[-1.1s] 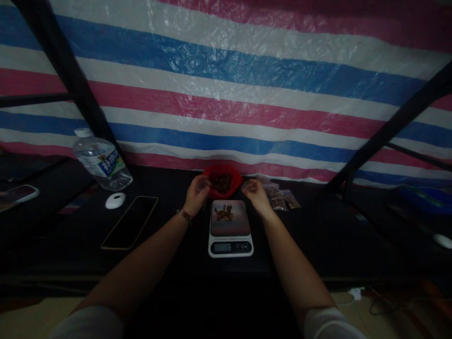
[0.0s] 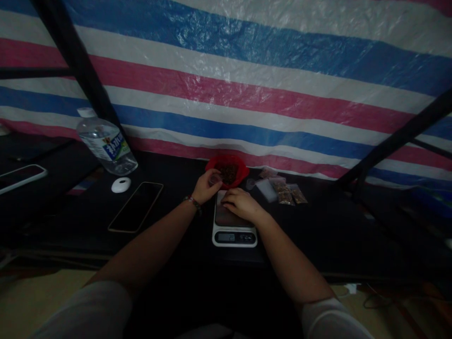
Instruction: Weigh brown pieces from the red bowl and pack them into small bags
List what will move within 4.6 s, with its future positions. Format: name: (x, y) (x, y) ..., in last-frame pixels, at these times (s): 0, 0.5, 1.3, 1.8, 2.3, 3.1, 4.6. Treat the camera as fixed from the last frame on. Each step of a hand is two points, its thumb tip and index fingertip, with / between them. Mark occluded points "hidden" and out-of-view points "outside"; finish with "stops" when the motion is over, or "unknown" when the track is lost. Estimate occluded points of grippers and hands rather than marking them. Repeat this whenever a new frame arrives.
small clear zip bag: (214, 179) (217, 184) (220, 189) (220, 191) (222, 193) (222, 190) (226, 194)
portion of brown pieces: hidden (234, 203) (234, 202) (234, 201) (233, 193) (242, 203) (240, 191)
left hand: (221, 183)/(221, 175) (224, 191)/(227, 181) (226, 198)/(228, 187) (227, 199)/(229, 187) (230, 200)/(232, 191) (229, 198)/(231, 185) (232, 202)/(233, 191)
right hand: (224, 206)/(220, 205) (235, 209)/(228, 206) (236, 203)/(230, 204) (237, 200)/(232, 200) (228, 194)/(224, 191) (242, 215)/(237, 205) (238, 194)/(233, 191)

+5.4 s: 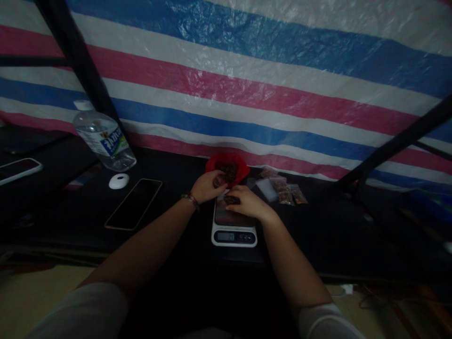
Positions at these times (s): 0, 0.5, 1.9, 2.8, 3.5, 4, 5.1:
small clear zip bag: (219, 181) (221, 183) (218, 179) (229, 191) (231, 186) (234, 186) (236, 189)
left hand: (226, 186)/(226, 175) (227, 189)/(228, 178) (225, 185)/(224, 171) (236, 204)/(235, 170) (235, 195)/(237, 186) (233, 193)/(232, 191) (231, 183)/(228, 181)
right hand: (227, 207)/(225, 200) (232, 201)/(227, 203) (223, 205)/(221, 205) (235, 188)/(233, 190) (239, 186)/(238, 184) stops

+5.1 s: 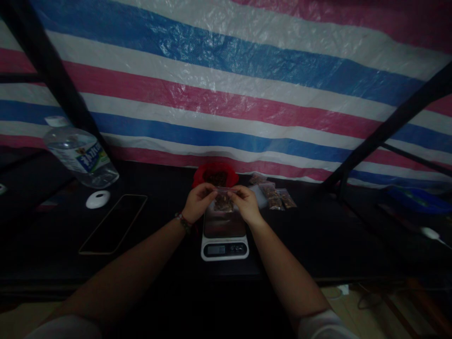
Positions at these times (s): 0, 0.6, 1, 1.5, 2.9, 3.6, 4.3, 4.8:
small clear zip bag: (223, 200) (223, 200) (222, 203) (222, 205) (275, 185) (283, 195) stops
left hand: (218, 193)/(216, 192) (219, 195)/(218, 194) (221, 198)/(220, 197) (220, 197)/(221, 198) (205, 189)/(207, 187) (220, 183)/(223, 182) (227, 187)/(223, 181) (227, 184)/(223, 185)
right hand: (228, 193)/(229, 193) (228, 193)/(228, 194) (223, 197)/(223, 198) (223, 197)/(222, 200) (274, 184)/(278, 182) (276, 205)/(274, 197) (273, 213)/(268, 210) (274, 213)/(268, 211)

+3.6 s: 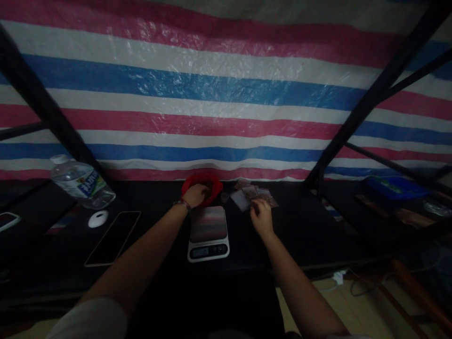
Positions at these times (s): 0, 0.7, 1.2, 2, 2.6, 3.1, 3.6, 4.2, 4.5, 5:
small clear measuring cup: (225, 198) (225, 198) (225, 198) (225, 198) (226, 200) (226, 198) (226, 200) (225, 199) (224, 199) (204, 193)
portion of brown pieces: hidden hidden hidden (211, 200) (214, 224) (206, 222) stops
left hand: (204, 194)/(208, 192) (213, 196)/(210, 191) (212, 194)/(210, 194) (216, 198)/(213, 200) (220, 226)/(217, 225) (214, 222)/(214, 222) (207, 207)/(210, 206) (210, 187)/(212, 187) (202, 194)/(208, 193) (194, 198)/(199, 196)
right hand: (253, 208)/(252, 202) (253, 216)/(248, 214) (253, 215)/(249, 214) (226, 197)/(225, 186) (224, 202)/(222, 194) (223, 202)/(224, 190) (221, 203)/(223, 194) (222, 202)/(222, 192) (221, 202)/(221, 193) (205, 196)/(201, 189)

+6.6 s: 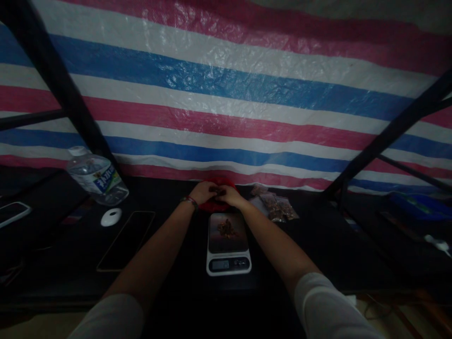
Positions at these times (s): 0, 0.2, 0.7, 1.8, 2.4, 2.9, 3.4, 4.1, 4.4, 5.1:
small clear measuring cup: (220, 193) (221, 192) (221, 192) (220, 194) (221, 195) (219, 196) (239, 208) (237, 216) stops
small clear zip bag: hidden hidden hidden hidden hidden hidden hidden (257, 207) (256, 205) (234, 203)
left hand: (216, 194)/(220, 191) (216, 193)/(221, 191) (214, 193)/(220, 185) (212, 202)/(215, 190) (212, 202)/(214, 187) (217, 202)/(215, 187) (217, 202)/(221, 195) (237, 237)/(238, 237) (222, 210)/(218, 216) (226, 212)/(225, 193)
right hand: (216, 200)/(214, 193) (216, 199)/(215, 192) (216, 199)/(215, 190) (218, 202)/(218, 184) (219, 201)/(217, 190) (219, 202)/(214, 191) (235, 214)/(235, 204) (257, 210)/(256, 202) (256, 212)/(256, 210) (245, 201)/(237, 197)

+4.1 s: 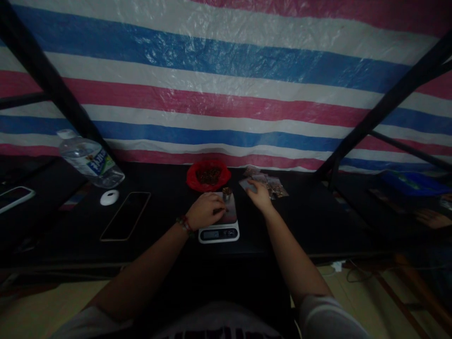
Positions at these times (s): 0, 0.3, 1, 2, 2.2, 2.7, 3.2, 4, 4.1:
small clear zip bag: (247, 186) (247, 185) (222, 181) (207, 181) (208, 181) (210, 182) (208, 183) (213, 189) (213, 189)
left hand: (224, 210)/(226, 211) (210, 188)/(208, 194) (215, 189)/(214, 172) (215, 189)/(216, 189) stops
right hand: (247, 189)/(246, 181) (246, 191)/(247, 189) (232, 179)/(225, 176) (213, 191)/(210, 183) (216, 189)/(211, 185) (220, 186)/(215, 182) (218, 191)/(212, 180) (218, 189)/(216, 192) (219, 188)/(218, 192)

